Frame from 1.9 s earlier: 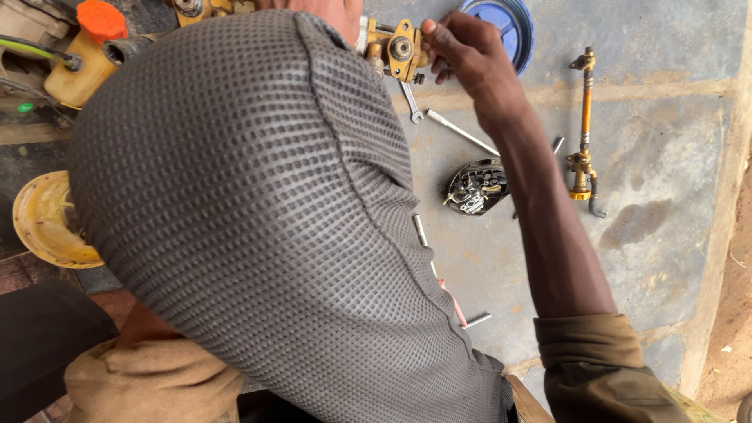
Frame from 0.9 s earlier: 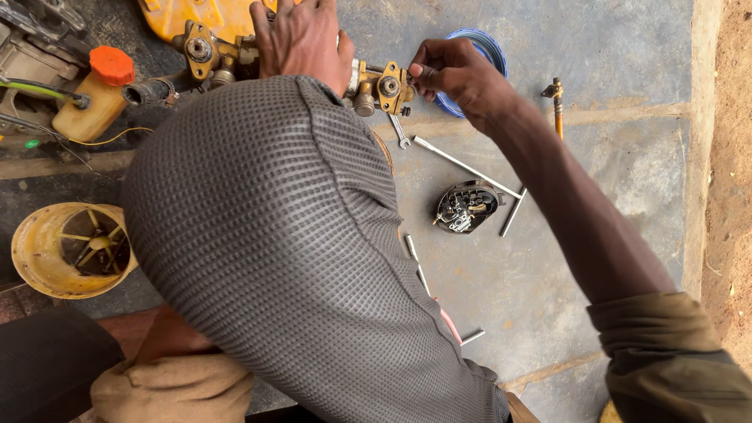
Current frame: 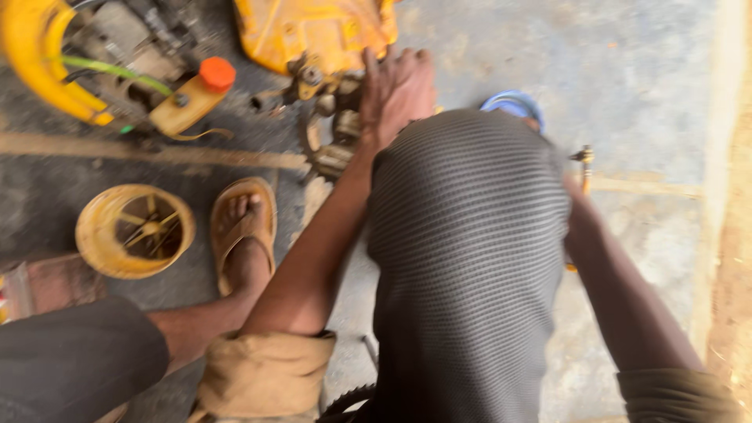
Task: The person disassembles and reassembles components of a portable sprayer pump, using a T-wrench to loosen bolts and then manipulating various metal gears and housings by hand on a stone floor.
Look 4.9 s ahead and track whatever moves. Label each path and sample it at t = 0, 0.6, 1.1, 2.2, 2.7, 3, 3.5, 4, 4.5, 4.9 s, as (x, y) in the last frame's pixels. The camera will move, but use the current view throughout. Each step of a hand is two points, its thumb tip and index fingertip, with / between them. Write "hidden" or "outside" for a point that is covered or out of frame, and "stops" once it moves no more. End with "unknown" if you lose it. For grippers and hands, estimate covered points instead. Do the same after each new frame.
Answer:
brass and steel pump assembly: (358, 106) (370, 110) (374, 111) (361, 99) (370, 107) (377, 108) (376, 109) stops
long steel bolt: (473, 127) (471, 125) (471, 127) (463, 121) (477, 120) (485, 119) (484, 121) (533, 129) (485, 175) hidden
left hand: (427, 85)/(417, 53) (431, 84)/(420, 59) (432, 84)/(418, 69) (419, 75)/(401, 67) (425, 82)/(411, 63) (430, 81)/(420, 56) (429, 78)/(419, 60) stops
right hand: (533, 151)/(522, 151) (474, 115)/(475, 127) (477, 111)/(473, 132) (474, 110)/(473, 114) (474, 116)/(469, 127) (492, 109)/(486, 126) (491, 125)/(490, 129) (546, 115)/(539, 119) (481, 148)/(469, 159) (464, 151)/(463, 157)

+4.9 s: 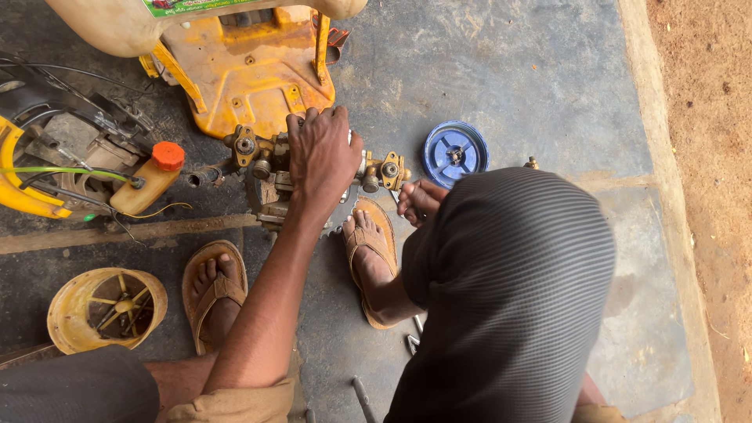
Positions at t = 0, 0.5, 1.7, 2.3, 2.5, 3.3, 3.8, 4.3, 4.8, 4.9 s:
brass and steel pump assembly: (309, 170) (293, 166) (292, 161) stops
left hand: (352, 136)/(337, 116) (343, 138)/(327, 130) stops
right hand: (404, 191)/(405, 196) (401, 185)/(396, 197) (394, 179)/(397, 201) (396, 184)/(398, 190) (396, 176)/(396, 194) (393, 180)/(394, 198) (390, 186)/(395, 197) (395, 182)/(396, 200) stops

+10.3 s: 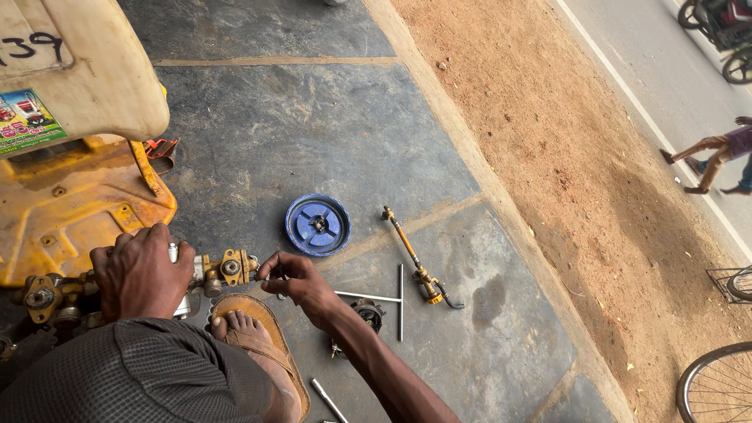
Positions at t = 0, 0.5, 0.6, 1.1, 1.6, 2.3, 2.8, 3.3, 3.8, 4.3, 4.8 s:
right hand: (261, 284)/(262, 277) (262, 280)/(262, 275) (260, 283)/(261, 276) (252, 281)/(252, 287) (258, 273)/(256, 278) (259, 268)/(268, 294) (257, 282)/(257, 279) (260, 269)/(272, 294) (258, 274)/(263, 286) (256, 276)/(259, 283) (263, 274)/(263, 291)

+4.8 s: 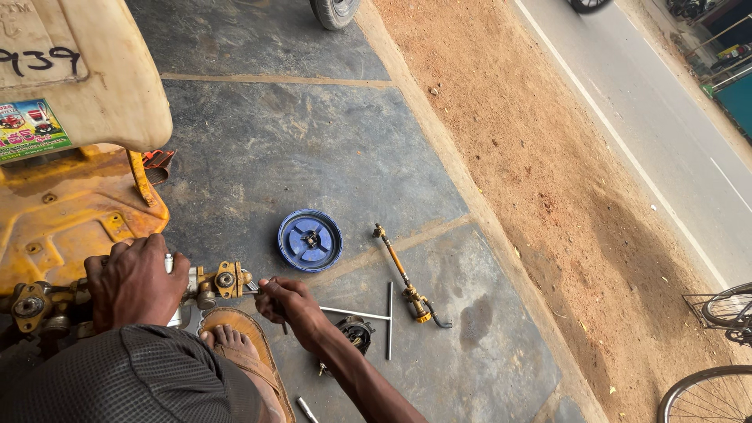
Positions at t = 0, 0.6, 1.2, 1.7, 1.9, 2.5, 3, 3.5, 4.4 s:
brass and steel pump assembly: (128, 296) (129, 298) (185, 284) (187, 287) (187, 287) (180, 292) (217, 278) (222, 253) (180, 301)
long steel bolt: (283, 325) (284, 324) (306, 310) (322, 298) (331, 297) hidden hidden hidden hidden
long steel bolt: (253, 293) (253, 293) (285, 285) (291, 280) (296, 278) (329, 292) hidden hidden hidden
left hand: (182, 260)/(159, 262) (182, 261)/(159, 262) (225, 252)/(202, 236) (222, 250)/(201, 238) (221, 250)/(203, 243) (226, 248)/(195, 227) (238, 235)/(225, 216) (236, 229)/(229, 224) (82, 260)/(76, 265)
right hand: (264, 281)/(262, 299) (257, 283)/(258, 299) (292, 273)/(290, 285) (301, 279)/(306, 278) (312, 278)/(315, 277) (338, 229)/(337, 238) (159, 179)/(141, 163) outside (207, 371)/(145, 270)

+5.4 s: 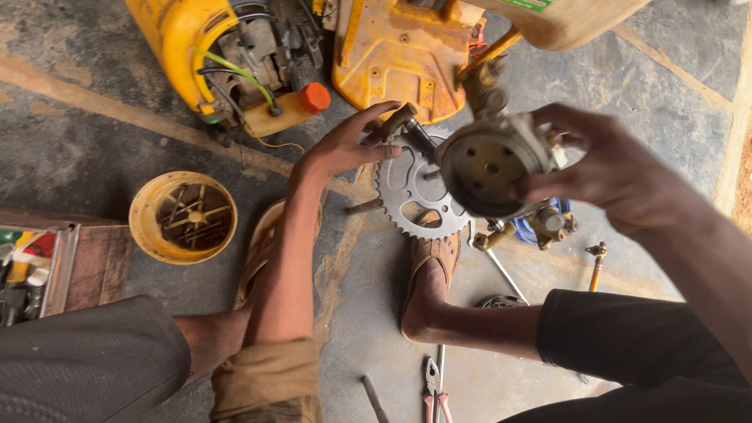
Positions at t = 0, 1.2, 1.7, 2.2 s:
brass and steel pump assembly: (503, 159) (640, 143) (595, 156) (475, 154)
metal pipe with brass elbow ends: (417, 136) (483, 179) (502, 135) (543, 89)
left hand: (400, 160)/(395, 105) (515, 119)/(495, 123) (508, 93)/(501, 92) (429, 57)/(436, 62)
right hand: (517, 204)/(514, 135) (674, 177)/(674, 116) (618, 188)/(622, 137) (480, 191)/(488, 125)

